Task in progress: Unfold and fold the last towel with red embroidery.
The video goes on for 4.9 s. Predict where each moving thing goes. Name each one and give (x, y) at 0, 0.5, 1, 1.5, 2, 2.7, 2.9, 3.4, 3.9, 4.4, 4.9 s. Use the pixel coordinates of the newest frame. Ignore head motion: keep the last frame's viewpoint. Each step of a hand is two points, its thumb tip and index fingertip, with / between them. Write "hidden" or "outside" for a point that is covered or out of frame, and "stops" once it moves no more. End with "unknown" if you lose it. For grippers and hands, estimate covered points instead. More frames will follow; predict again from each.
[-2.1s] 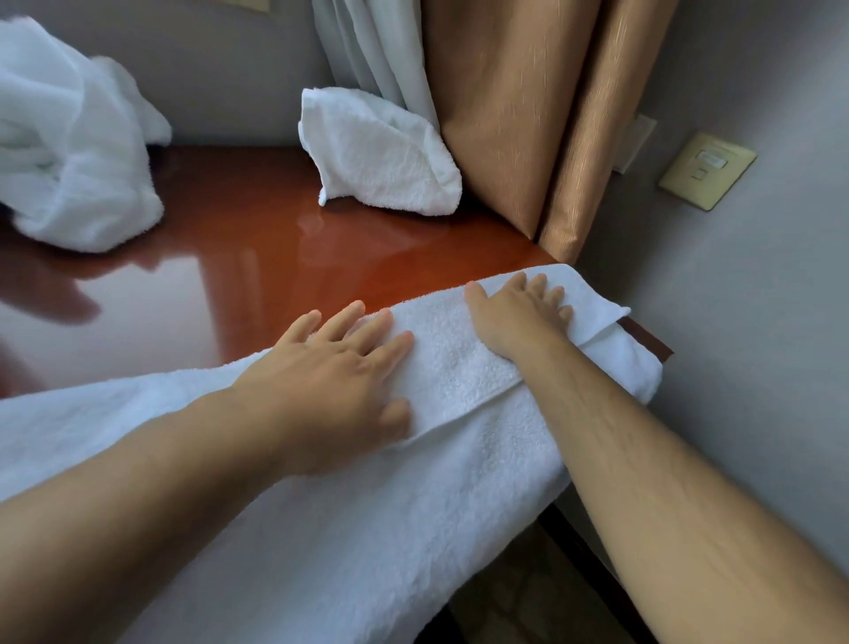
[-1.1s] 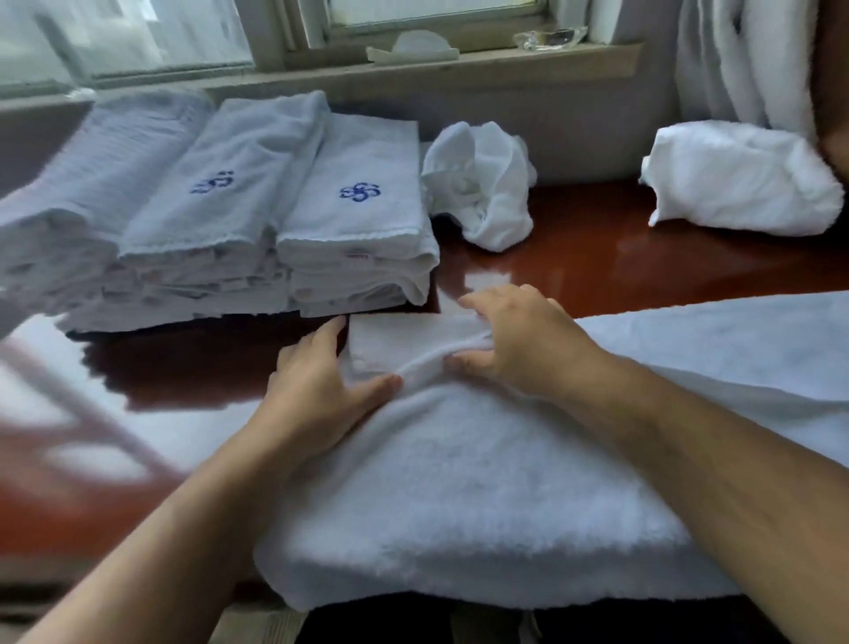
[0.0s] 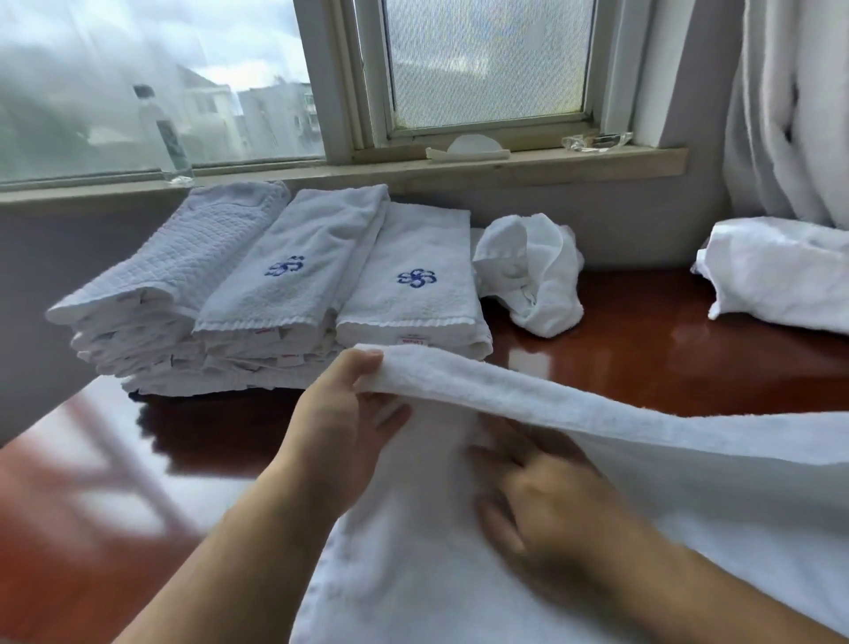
white towel with red flower embroidery: (650, 498) (646, 518) (698, 575) (677, 558) (684, 557) (644, 559) (694, 517) (726, 597) (628, 477) (817, 451) (547, 425)
left hand: (383, 358)/(405, 349) (351, 445)/(376, 436) (338, 485)/(384, 470) (354, 449)/(361, 474) (346, 456)/(326, 428) (439, 437)/(431, 399) (433, 489)/(429, 475) outside/(386, 624) (384, 394)/(357, 410) (509, 424)/(490, 381) (814, 450)/(794, 443)
right hand: (475, 497)/(466, 457) (455, 526)/(447, 461) (442, 557)/(468, 571) (467, 520)/(470, 517) (491, 497)/(495, 456) (510, 405)/(546, 374) (485, 458)/(503, 460) outside (519, 395)/(556, 405) (602, 430)/(620, 393) outside

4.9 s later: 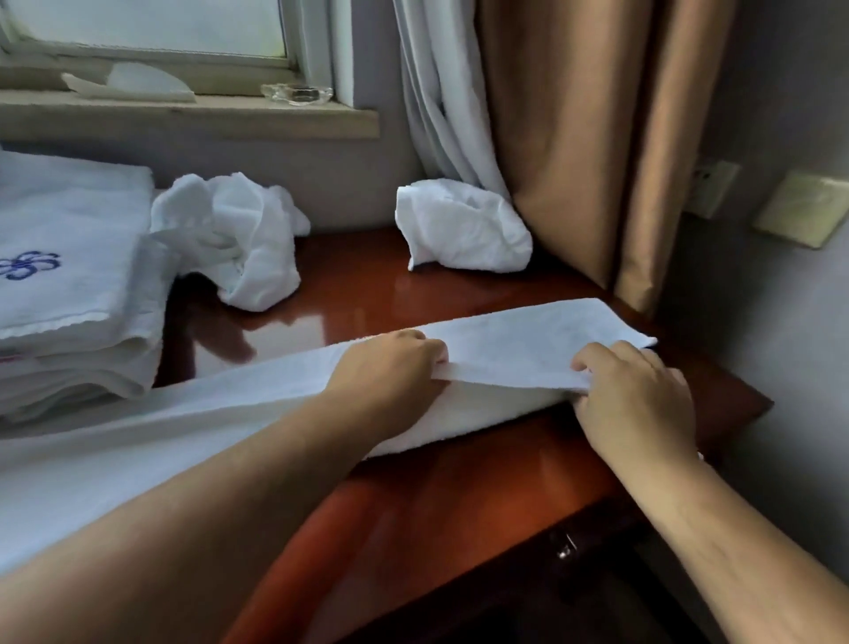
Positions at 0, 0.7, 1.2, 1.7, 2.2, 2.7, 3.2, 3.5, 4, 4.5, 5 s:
white towel with red flower embroidery: (265, 405) (355, 421) (362, 430) (386, 429) (378, 422) (369, 413) (325, 381) (309, 387) (256, 422) (165, 437) (136, 453)
left hand: (445, 371)/(435, 369) (434, 318)/(394, 330) (424, 326)/(417, 331) (423, 325)/(415, 336) (424, 326)/(416, 330) (422, 308)/(399, 316) (459, 369)/(460, 331) (454, 360)/(457, 333) (220, 287)/(254, 350) outside outside
right hand: (589, 391)/(581, 368) (562, 280)/(568, 277) (566, 291)/(593, 291) (618, 303)/(618, 327) (599, 285)/(606, 295) (538, 309)/(551, 292) (623, 310)/(628, 321) (591, 299)/(602, 304) (260, 377)/(262, 358) outside (13, 484)/(10, 488)

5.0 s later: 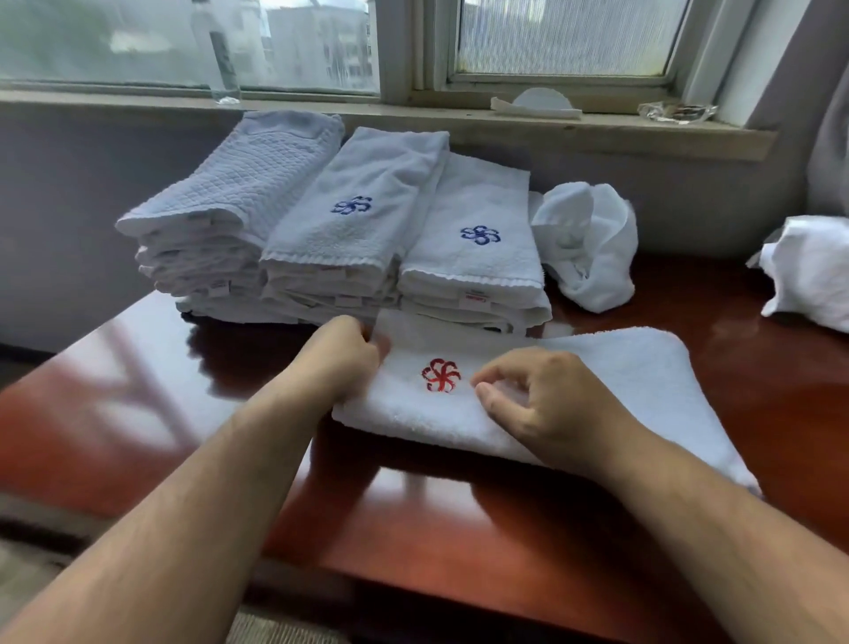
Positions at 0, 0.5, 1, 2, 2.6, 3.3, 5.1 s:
white towel with red flower embroidery: (544, 398) (528, 410) (581, 449) (576, 440) (508, 226) (488, 151) (477, 222)
left hand: (384, 338)/(376, 359) (488, 396)/(491, 355) (543, 420)/(511, 376) (637, 331)/(623, 330) (490, 87)/(481, 93) (468, 111)/(471, 136) (505, 187)/(488, 167)
right hand: (480, 385)/(471, 386) (527, 390)/(530, 350) (613, 409)/(589, 372) (690, 358)/(655, 366) (517, 248)/(493, 254) (498, 206)/(468, 205) (515, 232)/(497, 246)

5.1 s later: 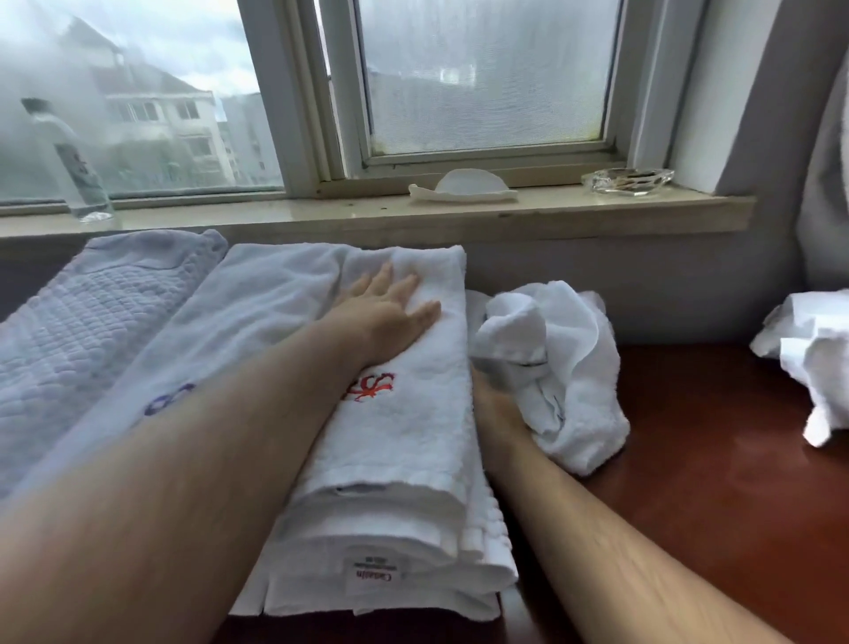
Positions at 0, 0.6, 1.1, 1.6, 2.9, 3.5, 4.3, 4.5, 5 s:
white towel with purple flower embroidery: (554, 369) (579, 368) (569, 373) (590, 388) (623, 449) (688, 486) (737, 486) (708, 494) (710, 489)
left hand: (437, 303)/(415, 272) (528, 335)/(493, 350) (606, 492)/(600, 433) (650, 488)/(695, 465) (587, 436)/(623, 416) (725, 509)/(693, 443) (611, 514)/(663, 465) (580, 516)/(654, 475) (684, 625)/(652, 499)
right hand: (459, 366)/(438, 383) (545, 446)/(527, 446) (708, 480)/(694, 472) (778, 431)/(723, 428) (708, 473)/(688, 476) (789, 430)/(724, 443) outside/(804, 425) (788, 476)/(745, 456) outside/(783, 443)

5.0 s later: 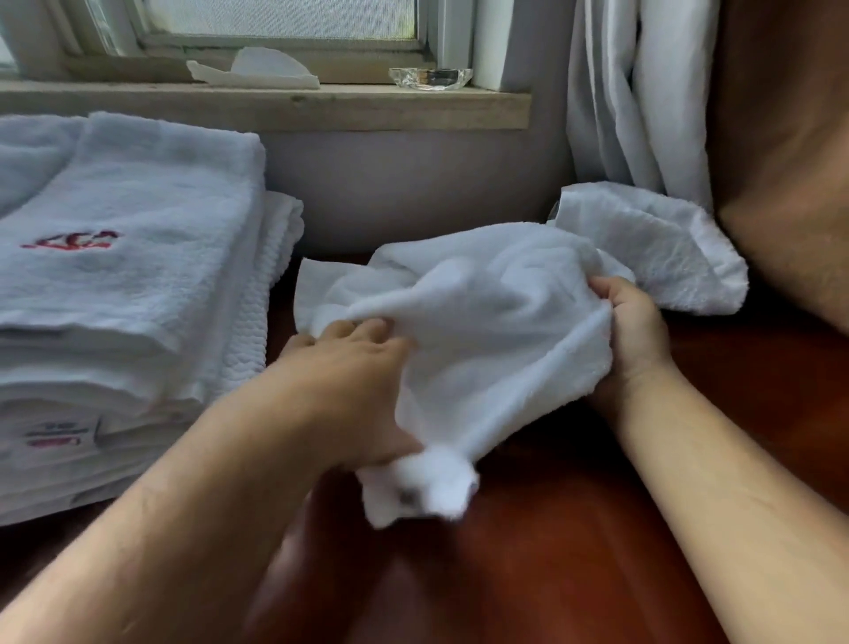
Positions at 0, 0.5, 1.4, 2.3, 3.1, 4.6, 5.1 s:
white towel with purple flower embroidery: (471, 339) (452, 365) (465, 373) (774, 419) (519, 562) (596, 501) (593, 511)
left hand: (431, 442)/(424, 355) (404, 371)/(405, 274) (410, 351)/(430, 337) (429, 481)/(487, 468) (588, 547)/(504, 396) (680, 477)/(606, 374) (632, 468)/(572, 372)
right hand: (562, 290)/(530, 296) (519, 331)/(516, 320) (550, 305)/(533, 311) outside (641, 334)/(654, 331) (749, 367)/(768, 324) (757, 343)/(803, 326)

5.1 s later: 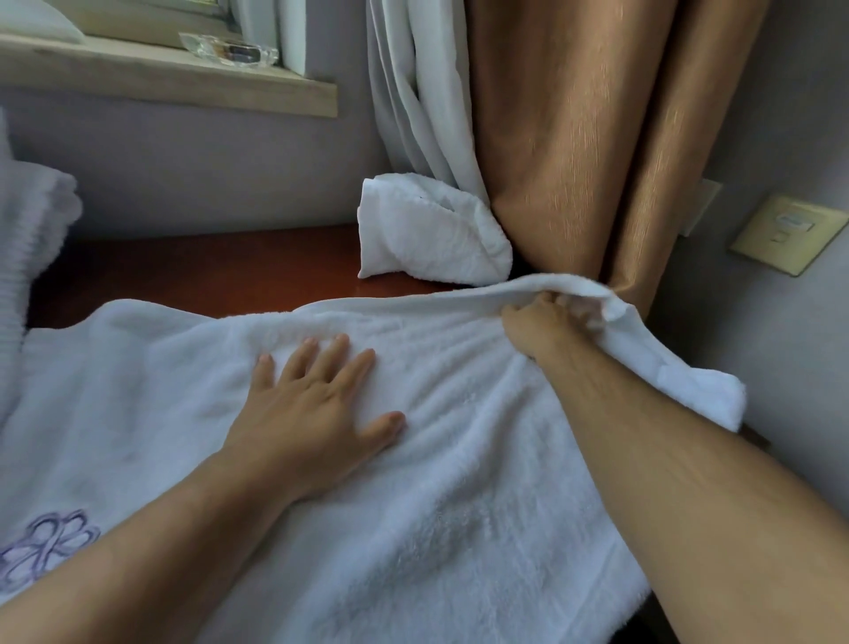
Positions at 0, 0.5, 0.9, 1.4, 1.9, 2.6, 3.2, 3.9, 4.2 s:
white towel with purple flower embroidery: (398, 451) (389, 452) (401, 444) (389, 482) (405, 435) (410, 473) (421, 497) (364, 556) (352, 564)
left hand: (399, 408)/(370, 339) (392, 416)/(368, 344) (392, 414)/(367, 346) (446, 423)/(446, 383) (459, 378)/(454, 339) (214, 365)/(168, 332) (110, 297)/(91, 298) (12, 405)/(4, 414) outside
right hand: (515, 304)/(546, 290) (514, 307)/(515, 298) (595, 360)/(619, 363) (552, 374)/(566, 369) (534, 307)/(565, 310) (342, 356)/(354, 321) (350, 356)/(352, 369) (228, 349)/(229, 370) (297, 350)/(265, 353)

